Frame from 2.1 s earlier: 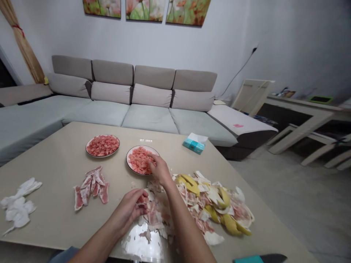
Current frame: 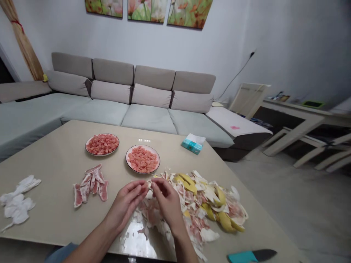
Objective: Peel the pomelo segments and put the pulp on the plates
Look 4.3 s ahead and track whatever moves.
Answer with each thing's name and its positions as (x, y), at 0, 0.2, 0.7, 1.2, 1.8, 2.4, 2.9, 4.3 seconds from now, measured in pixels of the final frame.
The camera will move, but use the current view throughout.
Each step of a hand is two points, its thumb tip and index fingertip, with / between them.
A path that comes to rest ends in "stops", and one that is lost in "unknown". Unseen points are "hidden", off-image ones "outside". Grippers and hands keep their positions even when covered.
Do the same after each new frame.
pink pomelo segment: (146, 187) (153, 196) (151, 198) (148, 200) (143, 198) (151, 200) (151, 199) (149, 196)
left hand: (142, 186)/(145, 182) (150, 194)/(151, 190) (150, 190)/(150, 192) (151, 193)/(149, 194) (147, 188)/(145, 190) (154, 196)/(155, 203) (152, 198)/(153, 197) (150, 193)/(151, 192)
right hand: (153, 183)/(150, 182) (152, 200)/(150, 190) (156, 195)/(155, 198) (152, 197)/(151, 198) (164, 188)/(162, 190) (157, 195)/(151, 189) (155, 194)/(152, 194) (153, 194)/(152, 194)

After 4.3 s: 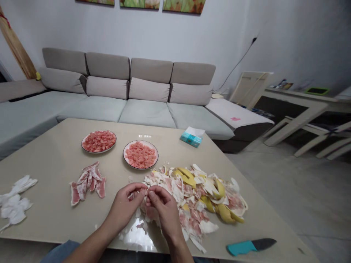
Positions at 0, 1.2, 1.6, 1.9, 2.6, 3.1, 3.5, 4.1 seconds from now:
pink pomelo segment: (145, 192) (146, 194) (146, 192) (146, 193) (148, 196) (149, 197) (144, 197) (145, 204)
left hand: (146, 189)/(148, 188) (145, 188)/(145, 188) (144, 187)/(145, 191) (145, 190)/(145, 193) (149, 195)/(146, 197) (149, 195)/(148, 200) (147, 197)/(146, 202) (149, 203)/(145, 208)
right hand: (149, 191)/(148, 190) (152, 190)/(151, 191) (153, 190)/(152, 190) (155, 190)/(154, 190) (154, 192)/(152, 192) (154, 191)/(152, 193) (145, 198)/(144, 198) (145, 202)/(147, 209)

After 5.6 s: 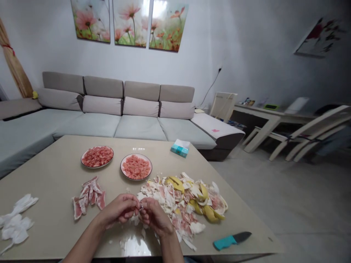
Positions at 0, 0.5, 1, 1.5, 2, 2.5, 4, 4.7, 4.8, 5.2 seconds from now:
pink pomelo segment: (139, 207) (148, 203) (148, 198) (143, 199) (139, 199) (138, 200) (141, 199) (139, 201) (139, 202) (142, 202)
left hand: (140, 203)/(139, 207) (139, 189)/(140, 197) (143, 156)/(142, 154) (145, 195)/(143, 202) (138, 194)/(138, 202) (139, 196)/(137, 205) (142, 197)/(142, 197) (140, 203)/(141, 201) (141, 203)/(140, 200) (143, 200)/(143, 201)
right hand: (140, 204)/(141, 208) (150, 199)/(150, 202) (150, 193)/(146, 196) (146, 196)/(140, 195) (138, 203)/(138, 197) (138, 203)/(136, 202) (141, 203)/(143, 197) (144, 205)/(139, 201) (145, 205)/(140, 201) (145, 206)/(141, 205)

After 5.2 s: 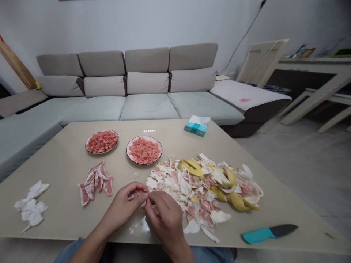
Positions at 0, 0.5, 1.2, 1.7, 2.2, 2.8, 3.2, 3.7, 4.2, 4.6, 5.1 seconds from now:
pink pomelo segment: (147, 194) (142, 193) (144, 189) (145, 190) (148, 191) (146, 192) (146, 192) (143, 168) (133, 136) (128, 172) (133, 183)
left hand: (148, 192)/(148, 192) (142, 185)/(144, 191) (143, 186)/(147, 184) (142, 182)/(146, 194) (148, 188)/(149, 195) (147, 191)/(147, 192) (147, 188)/(148, 193) (141, 162)/(143, 171) (136, 133)/(137, 134) (123, 155)/(132, 158) (124, 169)/(132, 168)
right hand: (151, 199)/(146, 197) (155, 191)/(153, 192) (164, 187)/(162, 181) (159, 188)/(159, 179) (149, 195)/(146, 189) (149, 195)/(144, 190) (148, 193)/(146, 189) (151, 167)/(149, 164) (146, 135)/(146, 133) (141, 169)/(138, 167) (137, 191)/(138, 179)

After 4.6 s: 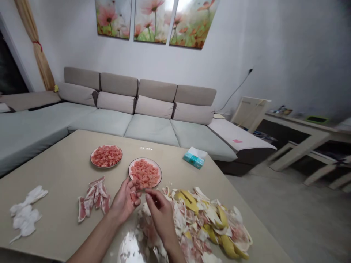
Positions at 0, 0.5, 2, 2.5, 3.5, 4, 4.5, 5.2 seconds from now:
pink pomelo segment: (134, 195) (139, 208) (150, 211) (148, 210) (149, 210) (147, 207) (135, 197) (143, 208)
left hand: (132, 177)/(139, 181) (133, 192)/(141, 193) (150, 213)/(147, 210) (146, 208)/(144, 207) (147, 212)/(147, 211) (146, 208)/(144, 206) (135, 195)/(136, 190) (144, 202)/(145, 203)
right hand: (147, 195)/(144, 192) (140, 216)/(142, 204) (157, 219)/(152, 212) (155, 218)/(150, 213) (155, 211)/(151, 210) (157, 210)/(153, 208) (150, 176)/(149, 171) (148, 205)/(146, 206)

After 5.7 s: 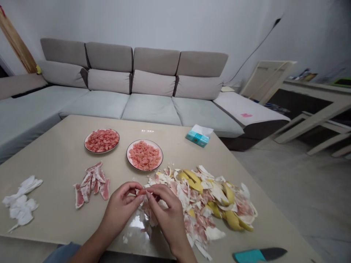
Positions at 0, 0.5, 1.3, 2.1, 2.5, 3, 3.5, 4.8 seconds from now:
right hand: (149, 193)/(144, 191) (149, 197)/(145, 199) (145, 195)/(143, 195) (146, 196)/(144, 199) (146, 197)/(146, 203) (146, 200)/(152, 205) (147, 197)/(144, 199) (151, 195)/(150, 201)

